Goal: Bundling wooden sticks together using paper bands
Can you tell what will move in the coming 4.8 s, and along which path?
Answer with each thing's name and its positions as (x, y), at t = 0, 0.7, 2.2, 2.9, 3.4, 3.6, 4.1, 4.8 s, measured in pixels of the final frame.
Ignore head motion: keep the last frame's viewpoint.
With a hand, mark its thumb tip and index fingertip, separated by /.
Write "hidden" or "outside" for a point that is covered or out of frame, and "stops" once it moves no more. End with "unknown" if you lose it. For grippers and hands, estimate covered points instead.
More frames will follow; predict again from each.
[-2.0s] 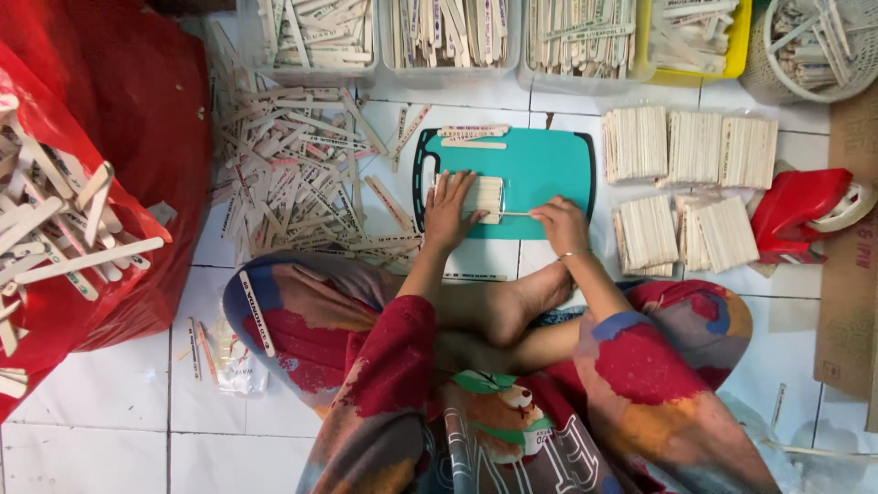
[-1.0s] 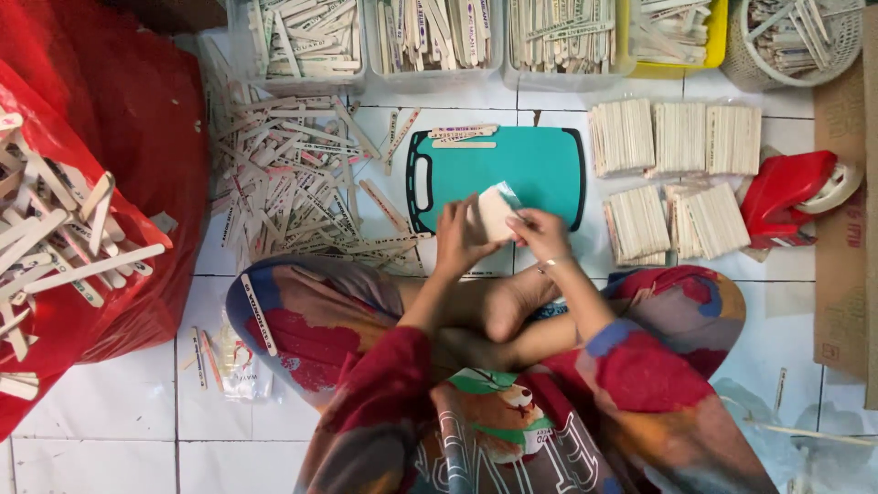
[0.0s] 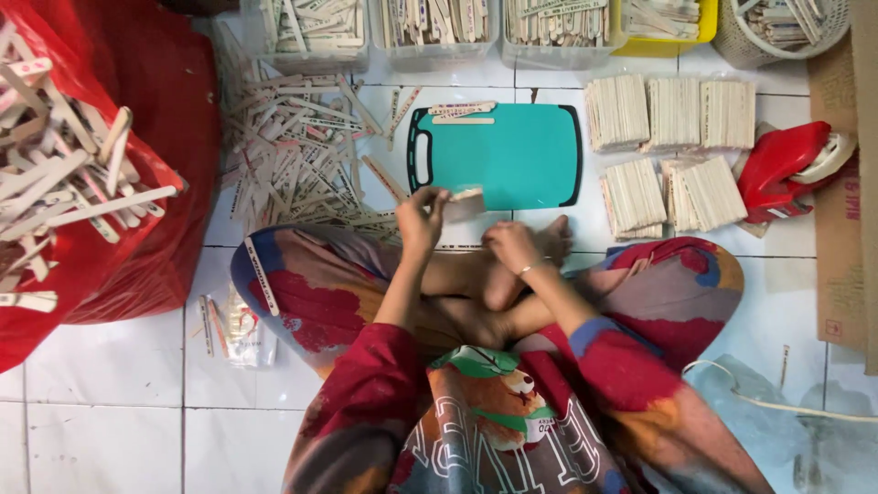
small plastic packet of wooden sticks: (462, 204) (478, 227) (489, 227) (494, 232) (508, 222) (542, 233) (555, 238) (557, 240)
left hand: (448, 191)/(446, 195) (457, 199)/(456, 202) (472, 216)/(467, 211) (474, 227)/(481, 222) (489, 214)/(484, 214) (519, 225)/(516, 221) (536, 228)/(535, 226) (538, 233)/(535, 235)
right hand: (487, 238)/(483, 238) (503, 202)/(502, 194) (509, 214)/(518, 206) (514, 225)/(512, 224) (742, 204)/(754, 188) (807, 211)/(812, 210) (804, 203)/(810, 206) (776, 210)/(776, 213)

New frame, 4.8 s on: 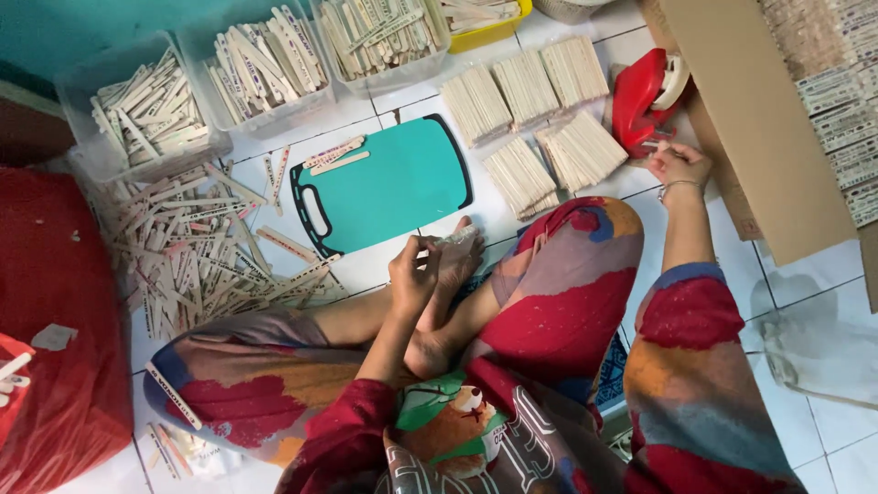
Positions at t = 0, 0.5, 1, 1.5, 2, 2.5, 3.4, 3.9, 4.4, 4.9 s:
small plastic packet of wooden sticks: (454, 248) (457, 243) (460, 241) (456, 251) (466, 260) (533, 170) hidden hidden hidden hidden
stack of packaged wooden sticks: (521, 177) (521, 177) (521, 177) (521, 177) (521, 177) (532, 178) (507, 193) (492, 200) (457, 163) (425, 184)
left hand: (435, 248)/(430, 252) (437, 246)/(433, 248) (445, 243)/(442, 250) (440, 257)/(434, 260) (471, 253)/(463, 258) (501, 171)/(485, 145) (525, 191)/(504, 179) (516, 201)/(504, 184) (462, 184)/(443, 143) (439, 200)/(397, 154)
right hand: (661, 140)/(662, 142) (668, 134)/(676, 138) (587, 182)/(584, 175) (467, 254)/(480, 224) (475, 245)/(475, 244) (543, 183)/(565, 166) (514, 197)/(534, 187) (494, 206)/(512, 182) (471, 194)/(497, 152) (430, 206)/(447, 144)

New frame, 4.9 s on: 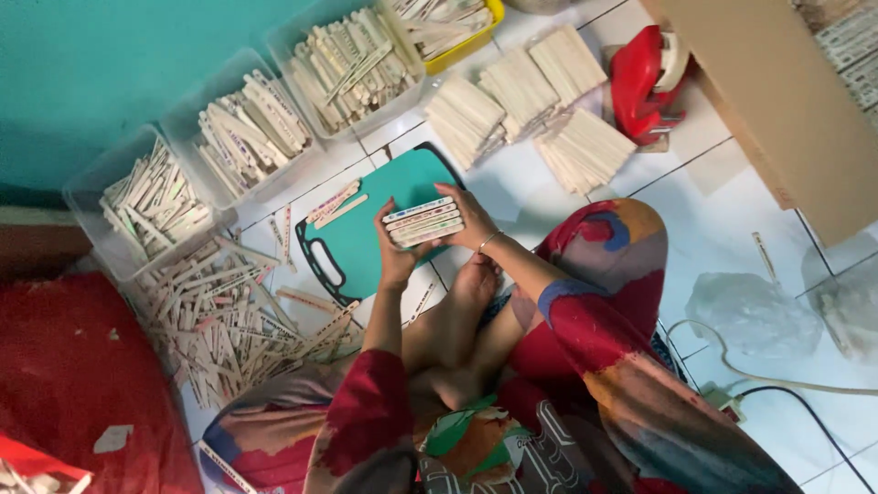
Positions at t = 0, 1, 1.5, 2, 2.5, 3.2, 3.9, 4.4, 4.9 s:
stack of packaged wooden sticks: (423, 224) (431, 220) (427, 219) (429, 221) (430, 218) (424, 222) (432, 217) (431, 217) (455, 208)
left hand: (438, 241)/(387, 203) (426, 243)/(416, 204) (428, 241)/(413, 204) (427, 245)/(416, 206) (424, 246)/(413, 206) (433, 247)/(413, 205) (428, 249)/(415, 209) (432, 247)/(413, 209) (453, 246)/(421, 202)
right hand: (431, 245)/(436, 182) (679, 102)/(698, 83) (694, 86)/(708, 77) (666, 127)/(671, 130) (674, 154)/(680, 153) (407, 221)/(405, 201) (431, 243)/(454, 223) (434, 240)/(445, 207) (494, 201)/(498, 165)

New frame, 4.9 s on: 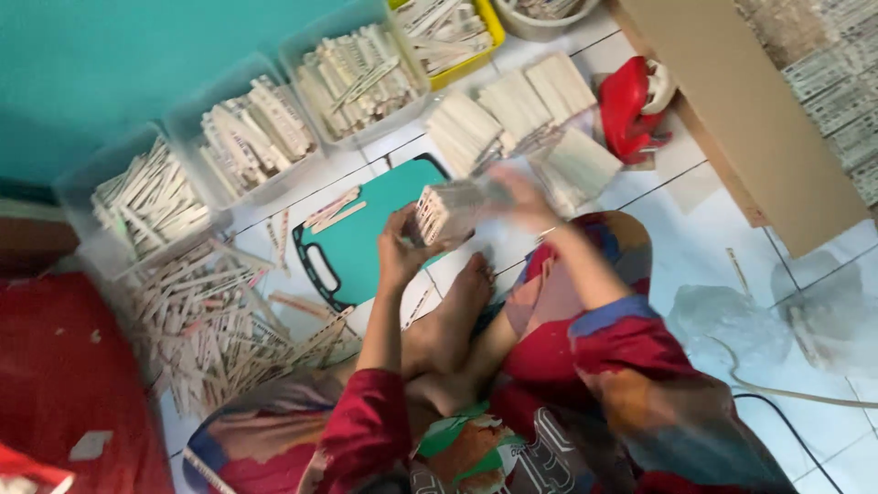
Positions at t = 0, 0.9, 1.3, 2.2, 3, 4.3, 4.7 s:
stack of packaged wooden sticks: (450, 211) (428, 215) (430, 214) (425, 219) (415, 228) (505, 175) (845, 121)
left hand: (447, 247)/(417, 203) (429, 246)/(415, 202) (428, 243)/(414, 199) (426, 249)/(405, 210) (428, 250)/(403, 214) (469, 228)/(440, 193) (419, 277)/(403, 256)
right hand: (487, 205)/(491, 172) (654, 105)/(655, 108) (653, 141)/(665, 142) (651, 170)/(649, 176) (408, 229)/(409, 187) (521, 202)/(518, 197) (733, 105)/(717, 102)

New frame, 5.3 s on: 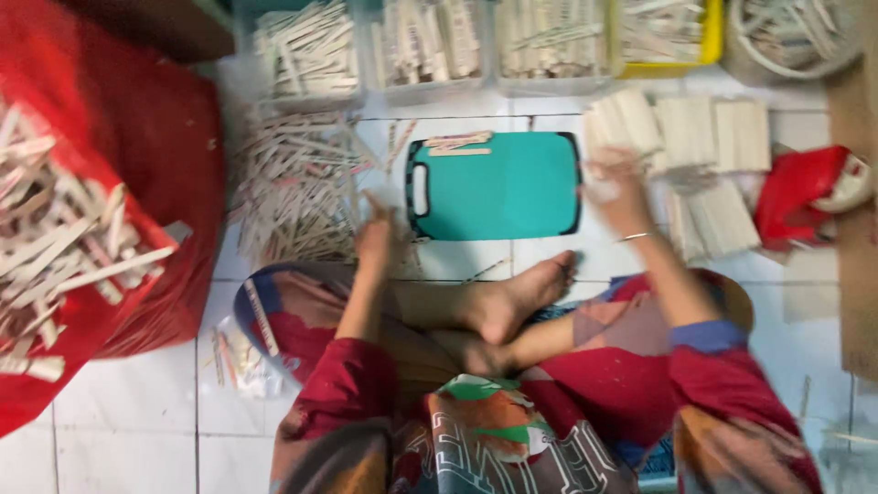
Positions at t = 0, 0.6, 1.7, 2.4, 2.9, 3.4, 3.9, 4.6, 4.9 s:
handful of loose printed wooden sticks: hidden hidden (292, 151) (299, 162) (306, 201) (305, 204) (320, 150) (292, 148) (274, 166)
small cluster of spare wooden sticks: (458, 144) (453, 140) (507, 108) stops
left hand: (405, 232)/(392, 216) (299, 176)/(230, 178) (308, 193)/(289, 190) (308, 188)/(289, 158) (257, 166)/(275, 158) (250, 191)/(244, 187) (329, 201)/(272, 148) (319, 174)/(284, 137) (304, 172)/(289, 163)
right hand: (595, 182)/(591, 165) (414, 170)/(404, 154) (295, 194)/(303, 170) (299, 160)/(320, 139) (332, 218)/(305, 181) (329, 212)/(313, 180) (325, 192)/(336, 183) (311, 215)/(314, 170) (330, 202)/(338, 171)

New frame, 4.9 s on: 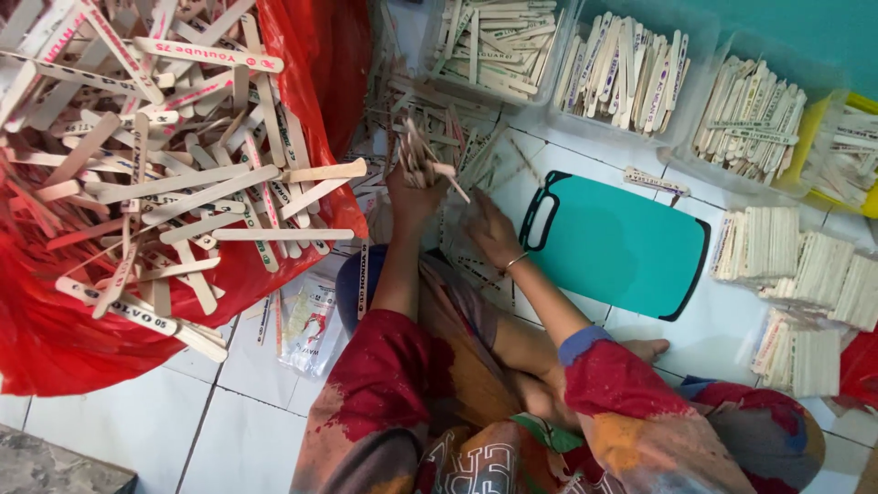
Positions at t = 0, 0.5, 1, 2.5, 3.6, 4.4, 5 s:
handful of loose printed wooden sticks: (417, 158) (428, 168) (440, 178) (420, 170) (588, 325) (579, 347) (581, 341)
left hand: (445, 175)/(436, 161) (435, 167)/(435, 153) (454, 183)/(449, 165) (424, 169)/(421, 155) (614, 327)/(603, 316) (607, 346)/(587, 340) (605, 345)/(589, 337)
right hand: (459, 217)/(475, 184) (423, 179)/(422, 143) (455, 163)/(451, 152) (466, 202)/(475, 164) (604, 338)/(613, 322) (602, 347)/(608, 340) (601, 341)/(609, 331)

